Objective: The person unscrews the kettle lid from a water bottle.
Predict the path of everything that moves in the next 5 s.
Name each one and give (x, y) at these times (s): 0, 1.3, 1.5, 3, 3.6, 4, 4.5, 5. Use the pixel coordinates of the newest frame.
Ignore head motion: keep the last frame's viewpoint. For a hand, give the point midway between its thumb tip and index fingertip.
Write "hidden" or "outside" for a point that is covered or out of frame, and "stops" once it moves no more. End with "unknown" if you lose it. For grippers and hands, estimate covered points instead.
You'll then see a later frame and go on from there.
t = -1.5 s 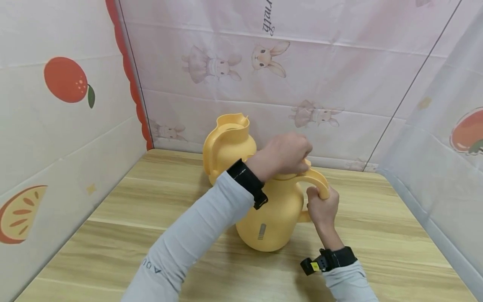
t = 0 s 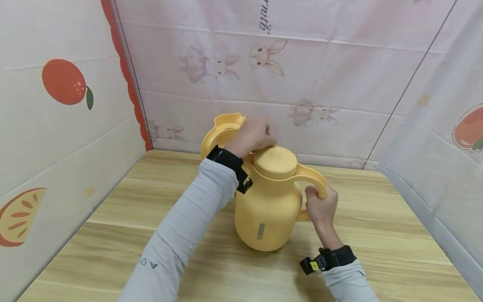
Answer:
yellow and white kettle lid: (275, 162) (276, 161) (275, 162) (276, 164) (281, 161) (282, 160) (281, 161) (283, 156)
left hand: (265, 142) (244, 152) (243, 153) (253, 155) (283, 163) (292, 163) (291, 165) (295, 153)

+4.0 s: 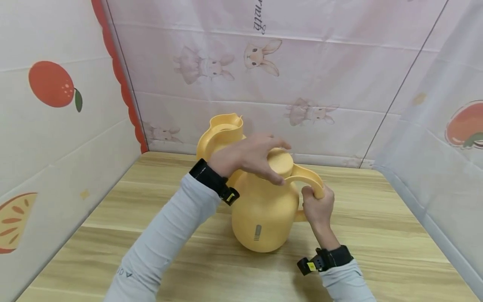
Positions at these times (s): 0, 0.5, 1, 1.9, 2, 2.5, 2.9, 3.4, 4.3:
yellow and white kettle lid: (274, 163) (273, 163) (275, 158) (264, 150) (258, 149) (240, 152) (220, 157) (209, 172) (207, 194)
left hand: (283, 165) (283, 167) (286, 156) (275, 149) (269, 147) (251, 151) (231, 154) (217, 170) (213, 191)

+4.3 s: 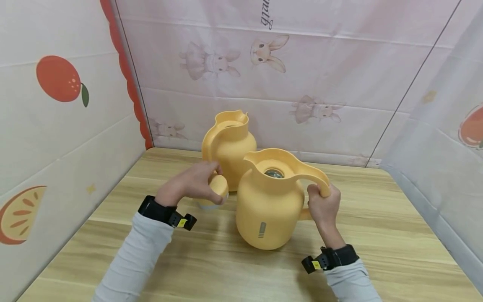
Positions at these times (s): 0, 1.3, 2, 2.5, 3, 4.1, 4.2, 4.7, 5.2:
yellow thermos kettle: (270, 203) (271, 204) (271, 203) (270, 204) hidden (270, 203) (270, 203) (275, 200) (285, 193)
yellow and white kettle lid: (213, 191) (219, 207) (212, 213) (215, 219) (217, 220) (218, 227) (218, 227) (219, 227) (234, 219)
left hand: (219, 189) (223, 204) (211, 209) (212, 216) (212, 218) (211, 226) (211, 226) (214, 227) (229, 219)

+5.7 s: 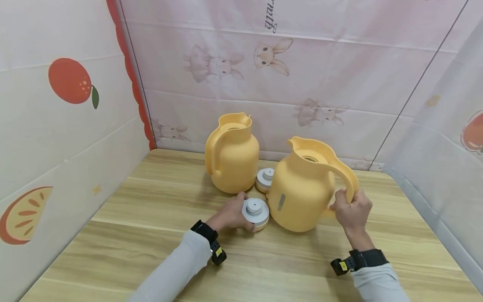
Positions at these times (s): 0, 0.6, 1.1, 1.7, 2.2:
yellow thermos kettle: (302, 187) (317, 182) (329, 178) (337, 175) (340, 172)
yellow and white kettle lid: (255, 214) (272, 211) (289, 213) (296, 209) (298, 205)
left hand: (249, 214) (266, 212) (281, 214) (288, 211) (289, 206)
right hand: (338, 193) (353, 189) (362, 186) (370, 183) (373, 182)

